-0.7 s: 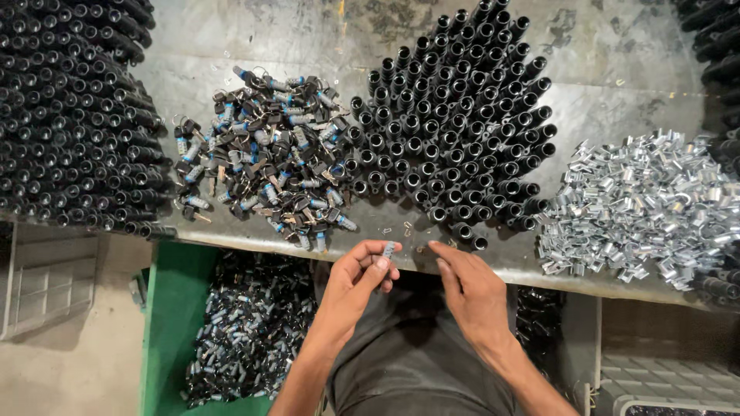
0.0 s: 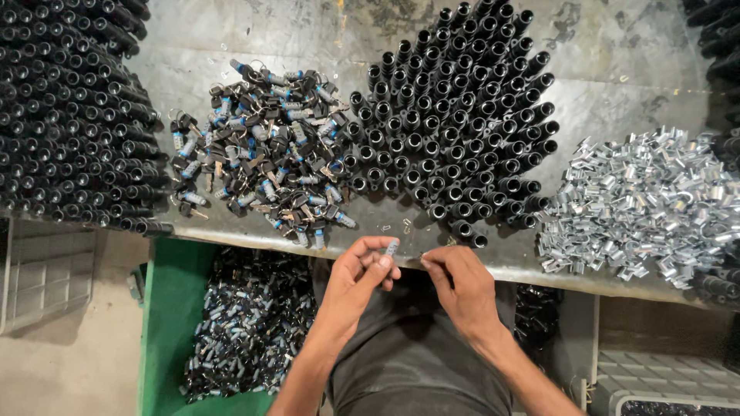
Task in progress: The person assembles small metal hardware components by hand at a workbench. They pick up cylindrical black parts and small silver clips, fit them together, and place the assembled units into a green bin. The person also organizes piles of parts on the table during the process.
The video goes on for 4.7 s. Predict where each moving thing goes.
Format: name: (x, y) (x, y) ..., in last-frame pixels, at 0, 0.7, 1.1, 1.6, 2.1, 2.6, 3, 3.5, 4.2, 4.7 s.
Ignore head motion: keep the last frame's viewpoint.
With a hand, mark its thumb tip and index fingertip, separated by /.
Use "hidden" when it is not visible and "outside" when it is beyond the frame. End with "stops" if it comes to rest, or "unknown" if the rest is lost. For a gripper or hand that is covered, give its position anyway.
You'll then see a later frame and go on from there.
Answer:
grey and blue lock cylinder with key: (391, 250) (394, 250) (416, 259) (440, 269) (474, 297) (480, 277) (479, 271) (462, 277) (443, 290) hidden
black cylindrical housing: (437, 213) (437, 213) (437, 213) (437, 213) (437, 213) (439, 223) (439, 227) (431, 252) (418, 292) hidden
tiny brass clip: (422, 255) (436, 261) (443, 264) hidden hidden hidden hidden hidden hidden hidden
left hand: (386, 261)/(394, 247) (390, 259)/(396, 247) (405, 264)/(414, 258) (433, 275)/(438, 265) (467, 302)/(462, 296) (442, 240)/(447, 235) (447, 237)/(444, 217) (456, 283)/(466, 263) (431, 298)/(436, 278) (418, 303)/(439, 284)
right hand: (429, 264)/(431, 257) (419, 281)/(427, 245) (449, 270)/(449, 261) (454, 274)/(464, 269) (487, 300)/(468, 286) (483, 275)/(463, 262) (483, 270)/(460, 258) (468, 283)/(461, 271) (456, 299)/(449, 285) (431, 309)/(440, 301)

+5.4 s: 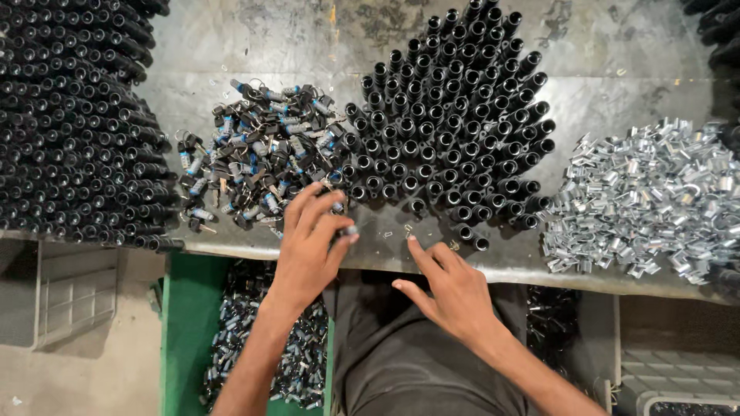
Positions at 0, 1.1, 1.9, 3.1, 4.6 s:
grey and blue lock cylinder with key: (347, 231) (475, 266) (438, 270) hidden hidden
grey and blue lock cylinder with key: (322, 247) (322, 247) (322, 247) (315, 248) (392, 256)
left hand: (348, 237)/(345, 225) (431, 246)/(425, 241) (430, 264)/(447, 245) (323, 251)/(308, 250) (381, 260)/(393, 256)
right hand: (399, 286)/(412, 241) (482, 271)/(468, 260) (449, 282)/(447, 265) (388, 275)/(397, 224) (414, 267)/(419, 260)

